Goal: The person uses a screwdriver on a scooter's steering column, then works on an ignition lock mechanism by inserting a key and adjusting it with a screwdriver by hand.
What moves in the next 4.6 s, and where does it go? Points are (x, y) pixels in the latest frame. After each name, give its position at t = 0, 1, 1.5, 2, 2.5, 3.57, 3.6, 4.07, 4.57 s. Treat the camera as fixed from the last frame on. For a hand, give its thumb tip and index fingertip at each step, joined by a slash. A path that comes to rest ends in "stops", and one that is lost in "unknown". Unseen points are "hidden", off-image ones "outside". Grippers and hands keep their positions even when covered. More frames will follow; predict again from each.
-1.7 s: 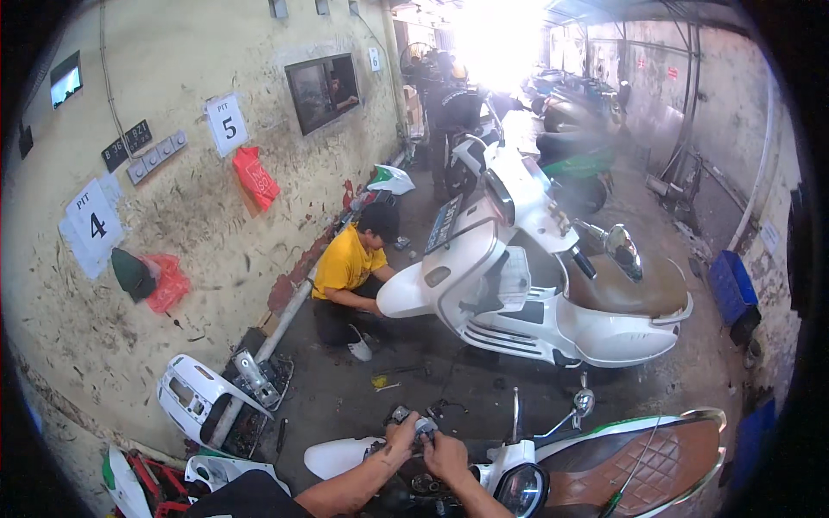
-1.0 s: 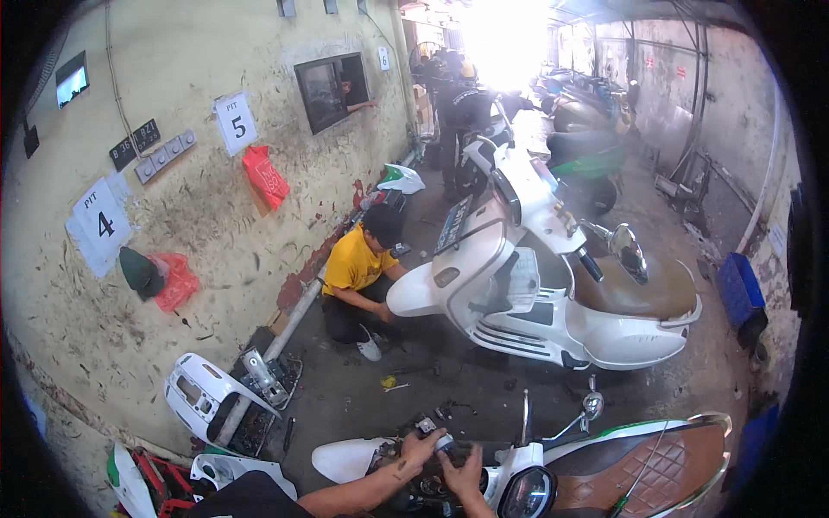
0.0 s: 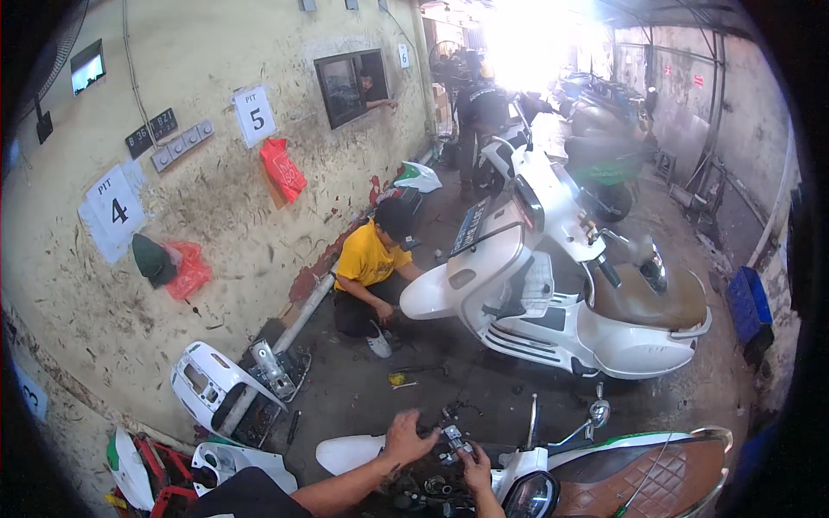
silver ignition lock mechanism: (455, 440) (452, 449) (418, 435) (413, 432) (426, 438) (411, 451) (406, 454) (397, 464) (389, 460)
short metal tool bit: hidden hidden hidden hidden (647, 506) (619, 490) (619, 490) hidden hidden
left hand: (442, 428)/(429, 414) (437, 464)/(455, 434) (411, 451)/(419, 428) (410, 449)/(411, 428) (428, 454)/(421, 427) (400, 458)/(419, 432) (397, 461)/(417, 435) (373, 439)/(383, 426) (388, 436)/(398, 443)
right hand: (459, 448)/(465, 441) (448, 451)/(464, 440) (536, 485)/(545, 475) (648, 484)/(646, 480) (649, 512)/(646, 515) (400, 458)/(437, 439) (396, 458)/(432, 438) (383, 467)/(423, 458) (374, 464)/(418, 449)

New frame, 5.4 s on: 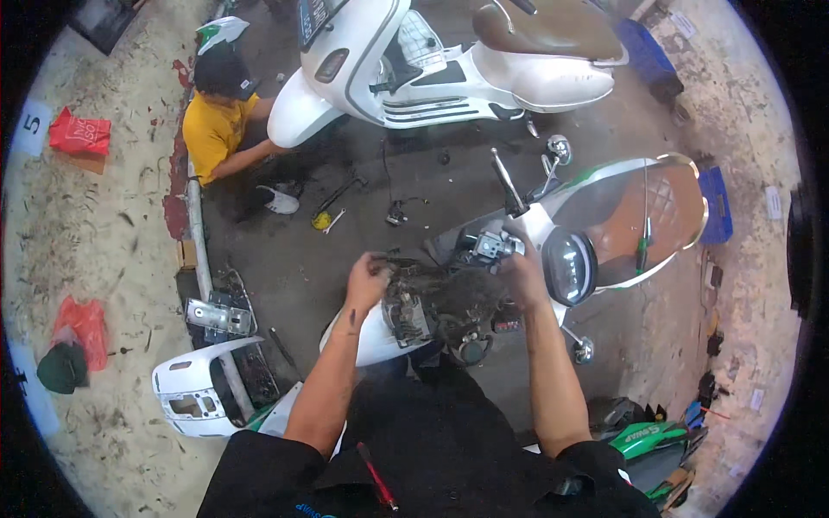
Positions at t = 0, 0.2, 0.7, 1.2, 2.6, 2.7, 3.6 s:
silver ignition lock mechanism: (496, 246) (507, 251) (498, 245) (434, 267) (407, 229) (385, 230) (398, 214)
long green-handled screwdriver: (645, 218) (645, 218) (645, 218) (645, 218) (661, 236) (643, 228) (408, 267)
left hand: (391, 263)/(390, 249) (402, 264)/(401, 251) (414, 270)/(415, 265) (421, 232)/(442, 241) (393, 221)/(400, 221) (378, 217)/(386, 221) (405, 200)/(409, 207)
right hand: (506, 256)/(505, 226) (517, 263)/(510, 240) (509, 251)/(513, 240) (449, 275)/(459, 242) (623, 256)/(631, 255) (599, 260)/(602, 256) (449, 411)/(451, 411)

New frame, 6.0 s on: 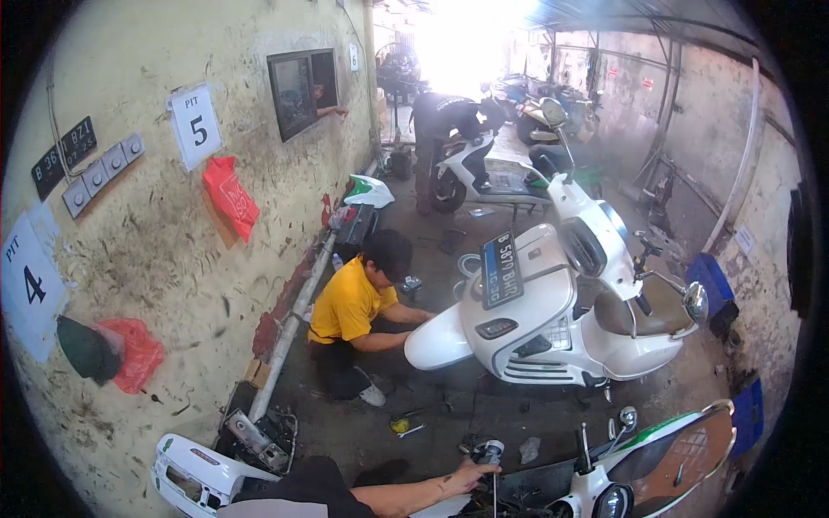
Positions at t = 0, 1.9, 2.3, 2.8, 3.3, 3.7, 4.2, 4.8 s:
long green-handled screwdriver: (495, 502) (499, 490) outside outside outside outside outside outside
left hand: (501, 465)/(490, 456) (492, 440)/(489, 437) (483, 441)/(491, 447) (501, 454)/(504, 462) (502, 456)/(504, 463) (503, 455)/(504, 459) (509, 455)/(506, 452) (505, 453)/(503, 452)

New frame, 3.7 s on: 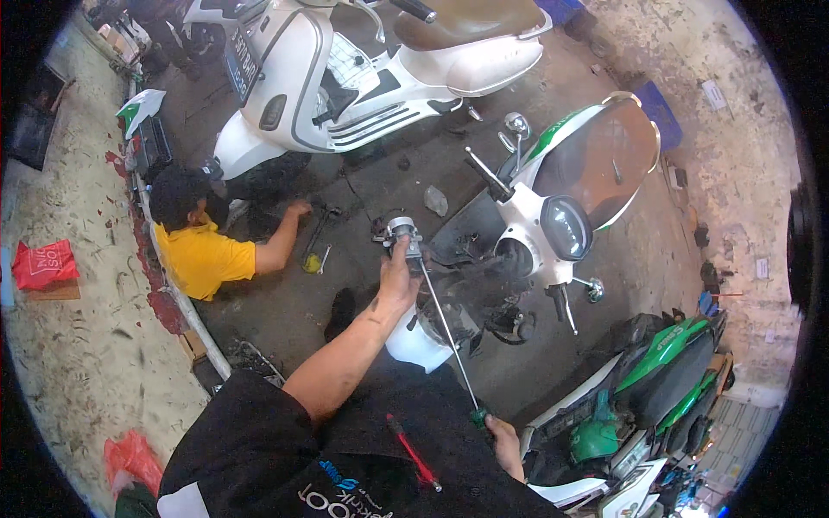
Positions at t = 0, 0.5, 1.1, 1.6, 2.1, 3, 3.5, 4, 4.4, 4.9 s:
silver ignition lock mechanism: (402, 237) (403, 230) (397, 232) (401, 234) (408, 244) (424, 261) (422, 256) (421, 238) (419, 231) (416, 237)
long green-handled screwdriver: (455, 350) (456, 346) (458, 338) (460, 345) (457, 352) (463, 357) (459, 355) (450, 340) (435, 335) (438, 333)
left hand: (405, 234)/(411, 237) (412, 230)/(409, 227) (406, 230)/(405, 230) (412, 235)/(404, 233) (423, 246)/(407, 244) (434, 263)/(425, 260) (432, 261)/(422, 258) (435, 244)/(419, 237) (431, 237)/(414, 229) (427, 243)/(412, 236)
right hand: (488, 414)/(477, 416) (488, 413)/(477, 416) (483, 412)/(495, 398) (465, 365)/(469, 368) (460, 363)/(466, 364) (464, 366)/(470, 367) (460, 357)/(466, 352) (447, 332)/(452, 335) (435, 318)/(430, 321) (436, 315)/(436, 318)

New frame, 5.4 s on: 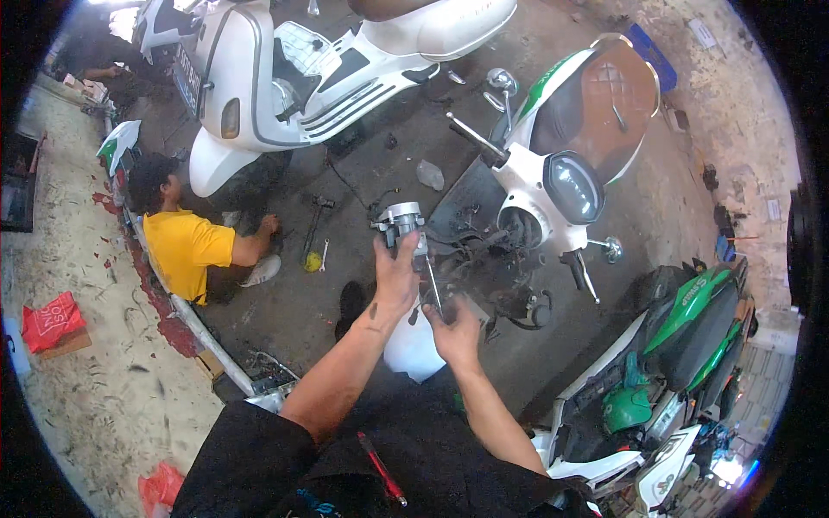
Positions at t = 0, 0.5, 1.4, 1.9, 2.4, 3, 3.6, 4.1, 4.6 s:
silver ignition lock mechanism: (403, 224) (400, 236) (407, 247) (405, 261) (431, 253) (433, 257) (428, 267) (422, 268) (401, 249)
long green-handled screwdriver: (443, 326) (453, 304) (455, 304) (455, 306) (484, 275) (476, 293) (472, 325) (467, 328) (517, 347)
left hand: (415, 231)/(401, 223) (412, 242)/(396, 232) (413, 251)/(398, 240) (420, 268)/(395, 256) (443, 257)/(412, 246) (443, 263)/(410, 248) (439, 274)/(417, 256) (420, 264)/(417, 259) (405, 246)/(410, 246)
right hand: (429, 303)/(444, 309) (433, 267)/(434, 267) (431, 281)/(436, 281) (430, 292)/(432, 294) (455, 280)/(459, 280) (453, 288)/(452, 288) (448, 298)/(445, 296) (439, 300)/(441, 304) (535, 293)/(514, 303)

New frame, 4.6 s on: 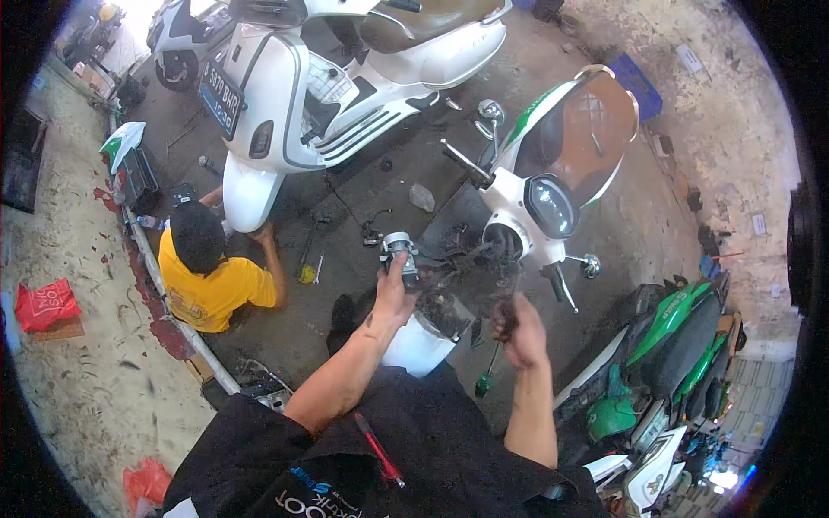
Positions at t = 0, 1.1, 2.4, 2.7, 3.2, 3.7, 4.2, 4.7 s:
silver ignition lock mechanism: (399, 254) (398, 240) (403, 252) (405, 257) (415, 259) (429, 265) (429, 287) (415, 284)
long green-handled screwdriver: (501, 337) (457, 343) (448, 315) (445, 313) (469, 306) (480, 283) (433, 286) (416, 293)
left hand: (403, 251)/(407, 253) (411, 245)/(395, 241) (409, 256)/(397, 254) (405, 256)/(408, 257) (423, 259)/(412, 258) (439, 273)/(411, 257) (433, 302)/(419, 268) (424, 302)/(412, 275)
right hand: (515, 289)/(497, 299) (440, 304)/(439, 310) (429, 276)/(433, 274) (427, 282)/(432, 280) (435, 283)/(437, 279) (463, 246)/(459, 257) (474, 259)/(497, 237) (395, 449)/(377, 426)

